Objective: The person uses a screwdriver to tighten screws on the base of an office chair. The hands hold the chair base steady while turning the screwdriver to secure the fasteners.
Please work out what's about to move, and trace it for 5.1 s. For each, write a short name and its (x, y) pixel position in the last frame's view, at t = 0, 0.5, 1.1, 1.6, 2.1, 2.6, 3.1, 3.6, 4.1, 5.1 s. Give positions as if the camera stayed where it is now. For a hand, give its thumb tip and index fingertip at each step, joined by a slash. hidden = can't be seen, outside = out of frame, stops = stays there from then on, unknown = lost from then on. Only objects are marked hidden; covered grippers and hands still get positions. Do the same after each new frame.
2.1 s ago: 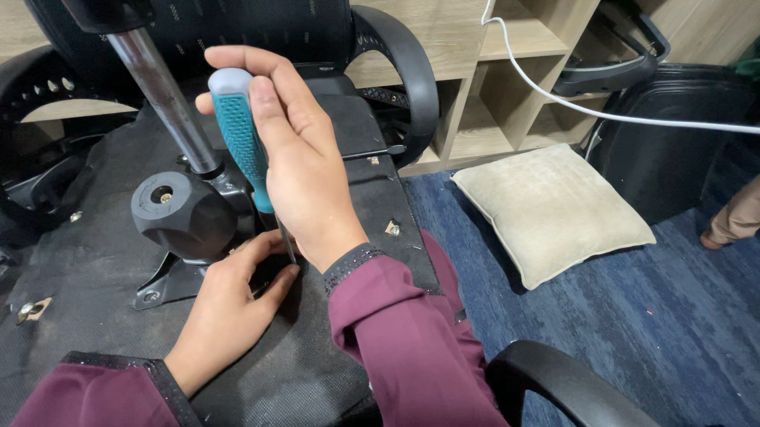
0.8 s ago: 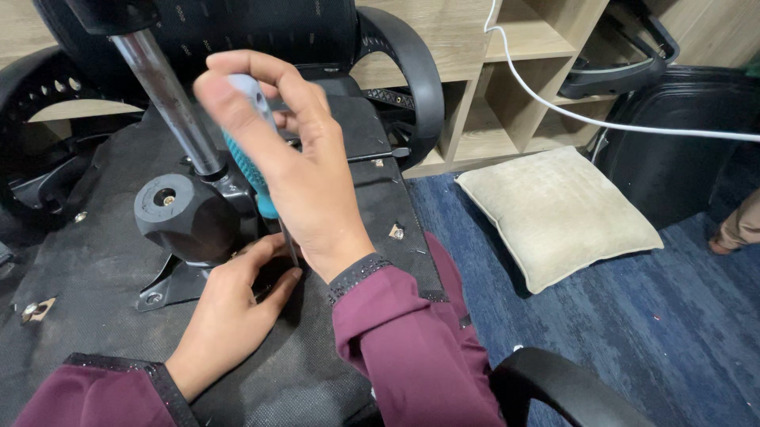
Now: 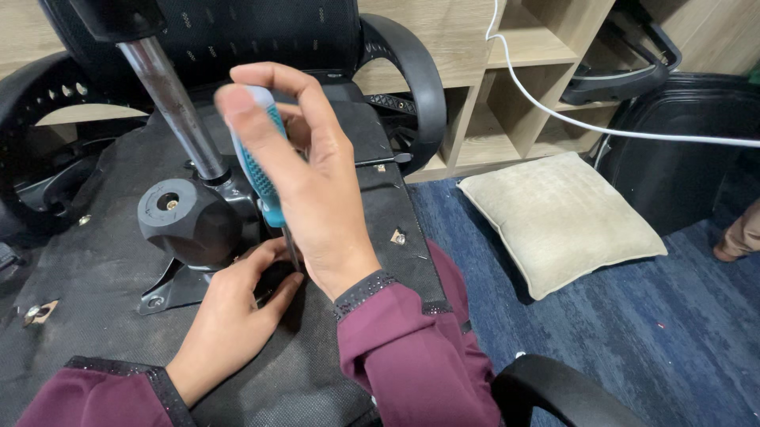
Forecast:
right hand: (229, 111)/(237, 83) (239, 101)/(238, 83) (255, 94)/(228, 70) (229, 115)/(222, 86) (207, 120)/(215, 82) (260, 93)/(244, 81) (250, 101)/(243, 84) (216, 126)/(229, 97) (208, 133)/(225, 104) (241, 123)/(239, 100)

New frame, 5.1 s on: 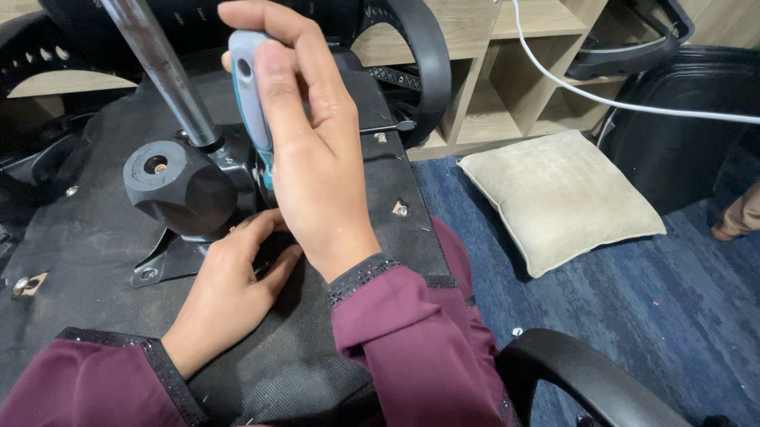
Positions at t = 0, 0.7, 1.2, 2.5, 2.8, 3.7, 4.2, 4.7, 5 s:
right hand: (238, 66)/(235, 41) (218, 67)/(226, 45) (232, 69)/(234, 46) (208, 87)/(233, 62) (232, 77)/(235, 63) (220, 93)/(237, 65) (216, 76)/(234, 55) (250, 61)/(239, 60) (242, 55)/(233, 44)

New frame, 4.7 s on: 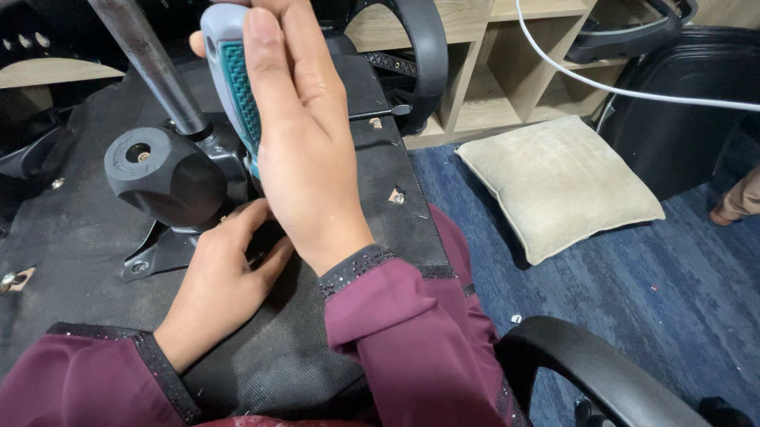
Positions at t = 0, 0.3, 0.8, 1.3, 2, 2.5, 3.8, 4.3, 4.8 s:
teal and grey screwdriver: (242, 101) (234, 102) (228, 106) (243, 92) (275, 84) (260, 88) (258, 87) (260, 91) (264, 86)
left hand: (294, 245)/(288, 208) (293, 245)/(286, 207) (294, 246)/(289, 206) (291, 245)/(287, 208) (54, 261)/(47, 251) (60, 277)/(55, 271) (65, 279)/(59, 271) stops
right hand: (224, 29)/(215, 31) (216, 25)/(208, 14) (202, 43)/(200, 20) (182, 64)/(207, 33) (211, 54)/(235, 41) (196, 61)/(216, 49) (192, 51)/(208, 44) (195, 56)/(208, 44) (198, 48)/(213, 45)

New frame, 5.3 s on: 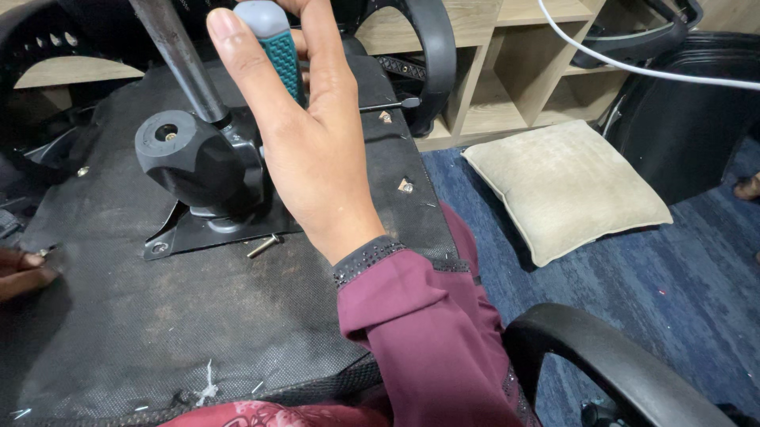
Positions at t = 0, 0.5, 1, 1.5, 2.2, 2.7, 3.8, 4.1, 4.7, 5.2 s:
teal and grey screwdriver: (285, 77) (291, 78) (255, 100) (269, 103) (267, 101) (254, 99) (264, 101) (262, 95) (272, 92) (264, 104)
left hand: (84, 268)/(78, 260) (79, 265)/(73, 256) (138, 241)/(139, 223) (266, 247)/(275, 222) (292, 210)/(306, 183) (298, 227)/(307, 186) stops
right hand: (231, 43)/(239, 36) (234, 35)/(242, 33) (222, 19)/(240, 46) (241, 23)/(266, 48) (239, 1)/(249, 21) (203, 13)/(229, 14) (247, 20)/(245, 8) outside/(240, 11) outside (224, 19)/outside

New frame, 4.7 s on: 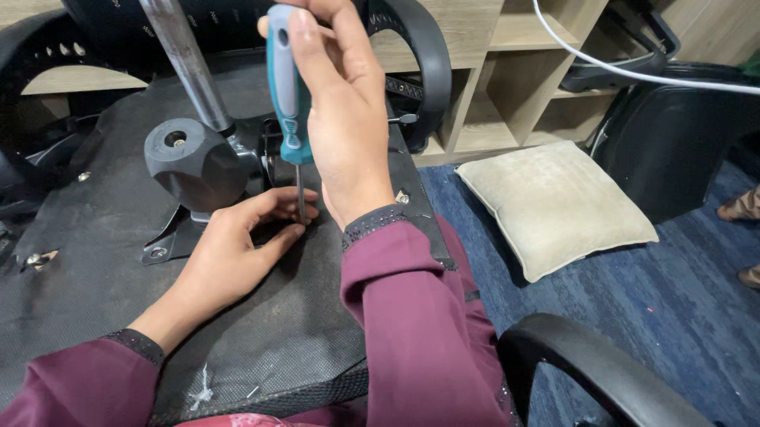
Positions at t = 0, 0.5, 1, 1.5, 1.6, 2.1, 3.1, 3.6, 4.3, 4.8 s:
teal and grey screwdriver: (289, 104) (280, 115) (280, 116) (283, 110) (279, 110) (267, 115) (278, 116) (280, 111) (283, 116) (293, 110)
right hand: (279, 19)/(285, 11) (251, 37)/(261, 21) (256, 40)/(274, 25) (290, 39)/(281, 14) (270, 40)/(271, 13) (233, 45)/(245, 27) (273, 37)/(266, 17) (276, 32)/(269, 9) (262, 52)/(280, 23) (293, 41)/(291, 15)

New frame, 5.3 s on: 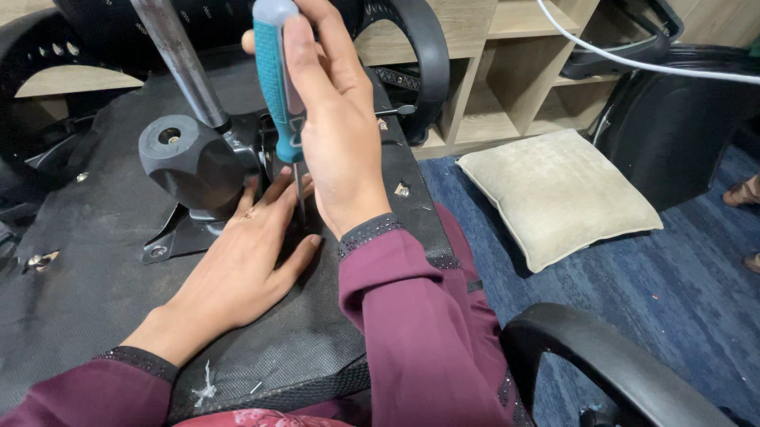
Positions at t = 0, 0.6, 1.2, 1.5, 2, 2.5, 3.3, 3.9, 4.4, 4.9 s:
teal and grey screwdriver: (281, 97) (280, 103) (278, 102) (275, 108) (277, 104) (281, 102) (271, 99) (279, 108) (269, 111) (282, 105)
left hand: (311, 241)/(303, 177) (315, 239)/(298, 179) (315, 240)/(305, 189) (315, 241)/(305, 191) (314, 241)/(305, 192) (313, 242)/(301, 193) stops
right hand: (269, 25)/(271, 11) (246, 36)/(261, 21) (271, 34)/(269, 21) (253, 37)/(256, 25) (280, 36)/(260, 27) (275, 31)/(267, 38) (260, 30)/(268, 13) (244, 37)/(264, 20) (237, 44)/(259, 16) (273, 28)/(272, 11)

